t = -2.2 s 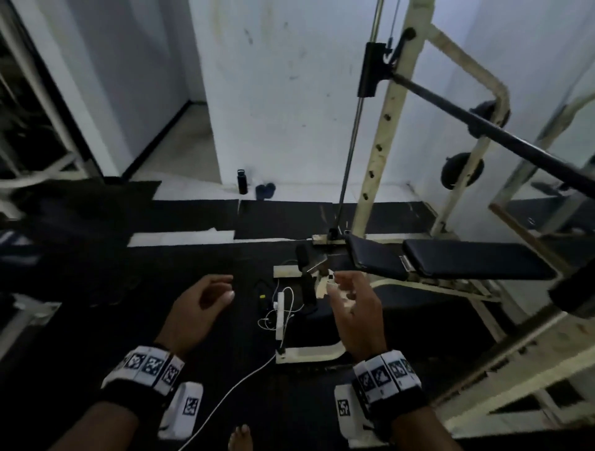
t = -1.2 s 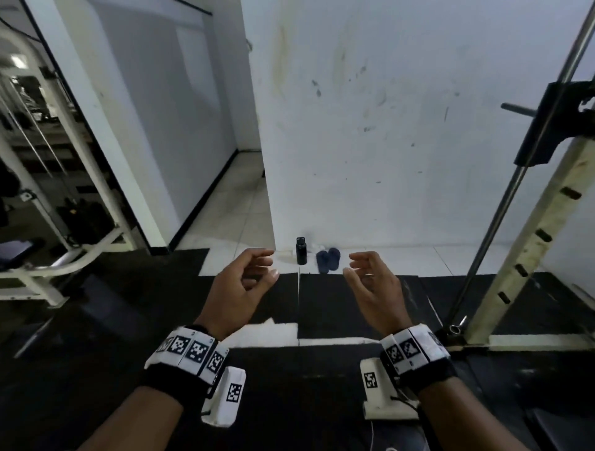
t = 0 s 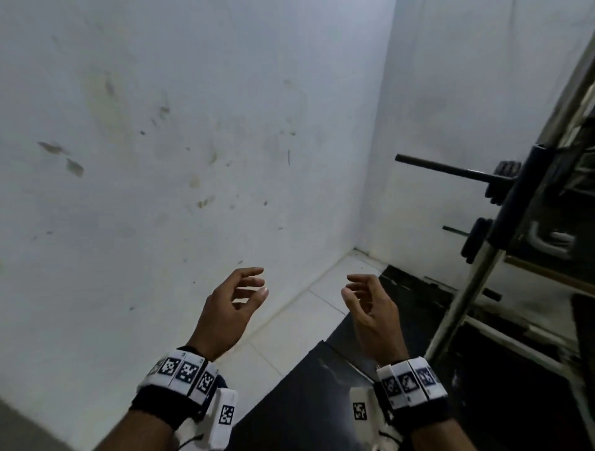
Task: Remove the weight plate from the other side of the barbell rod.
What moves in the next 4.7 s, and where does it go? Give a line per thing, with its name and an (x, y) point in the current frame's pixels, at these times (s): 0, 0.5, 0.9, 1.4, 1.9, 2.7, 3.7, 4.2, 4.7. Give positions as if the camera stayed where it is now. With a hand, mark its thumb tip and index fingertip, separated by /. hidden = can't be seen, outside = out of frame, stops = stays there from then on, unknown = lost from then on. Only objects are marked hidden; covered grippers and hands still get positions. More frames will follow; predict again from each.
left hand: (264, 288)/(264, 272) (291, 198)/(293, 189) (321, 178)/(324, 171) (362, 174)/(366, 169) (397, 173)/(402, 171) (439, 186)/(443, 186) (471, 217)/(486, 216) (485, 224)/(487, 230) (470, 218)/(479, 215)
right hand: (345, 289)/(347, 280) (344, 207)/(346, 203) (361, 189)/(364, 187) (390, 189)/(393, 186) (416, 185)/(420, 183) (447, 196)/(453, 196) (468, 224)/(482, 227) (470, 229)/(484, 230) (461, 227)/(472, 226)

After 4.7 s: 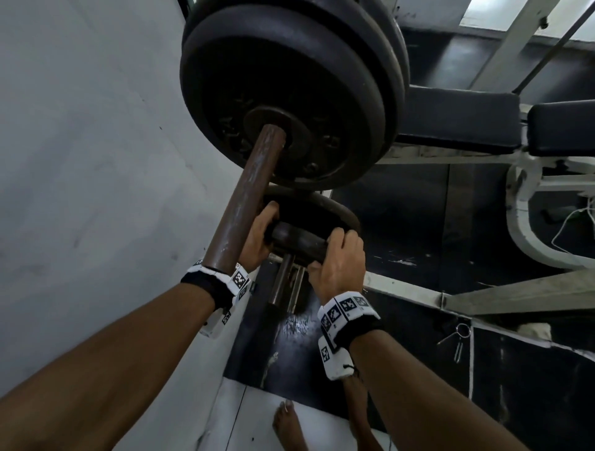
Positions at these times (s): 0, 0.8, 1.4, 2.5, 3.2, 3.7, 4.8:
larger black weight plate: (297, 242) (280, 260) (272, 286) hidden hidden hidden hidden
left hand: (274, 242)/(273, 218) (263, 260)/(257, 243) (248, 277)/(244, 266) unknown
right hand: (316, 266)/(330, 239) (304, 286)/(316, 260) (302, 302)/(312, 285) unknown

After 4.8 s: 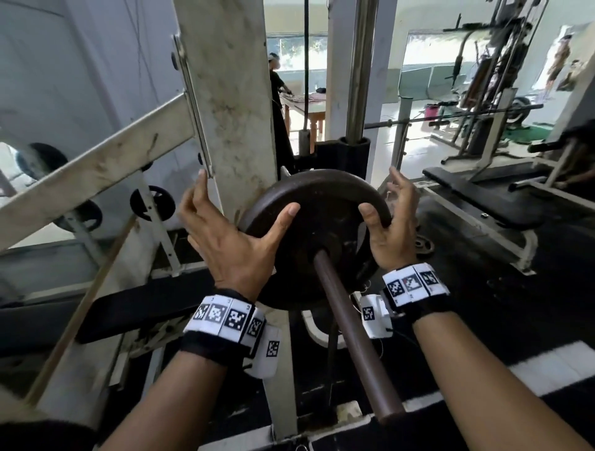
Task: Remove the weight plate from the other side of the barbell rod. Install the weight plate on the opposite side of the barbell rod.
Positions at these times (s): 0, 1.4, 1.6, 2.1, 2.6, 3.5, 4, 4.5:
larger black weight plate: (316, 239) (296, 220) stops
left hand: (293, 206)/(211, 176) (106, 414)/(91, 396) outside outside outside outside outside outside
right hand: (365, 201)/(389, 173) (186, 387)/(192, 377) (28, 434)/(40, 421) outside outside outside outside outside

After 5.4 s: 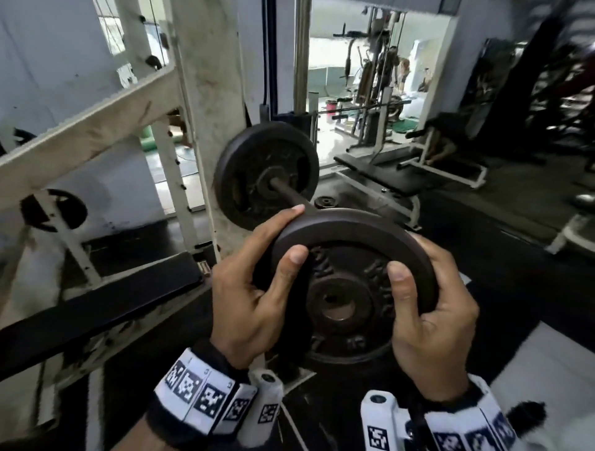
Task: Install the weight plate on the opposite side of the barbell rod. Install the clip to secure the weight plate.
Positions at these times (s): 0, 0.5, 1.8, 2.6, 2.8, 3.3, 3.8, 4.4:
smaller black weight plate: (349, 288) (377, 248) (285, 183) (277, 183) stops
left hand: (296, 244)/(295, 211) (343, 215)/(335, 189) (265, 164)/(252, 141) (230, 241)/(226, 224) (213, 323)/(217, 311) (210, 448)/(212, 444) (251, 434)/(247, 434) (266, 425)/(259, 411)
right hand: (400, 267)/(403, 239) (418, 225)/(413, 208) (309, 160)/(317, 142) (302, 227)/(315, 212) (282, 292)/(286, 278) (265, 416)/(273, 404) (266, 446)/(280, 436) (272, 439)/(285, 419)

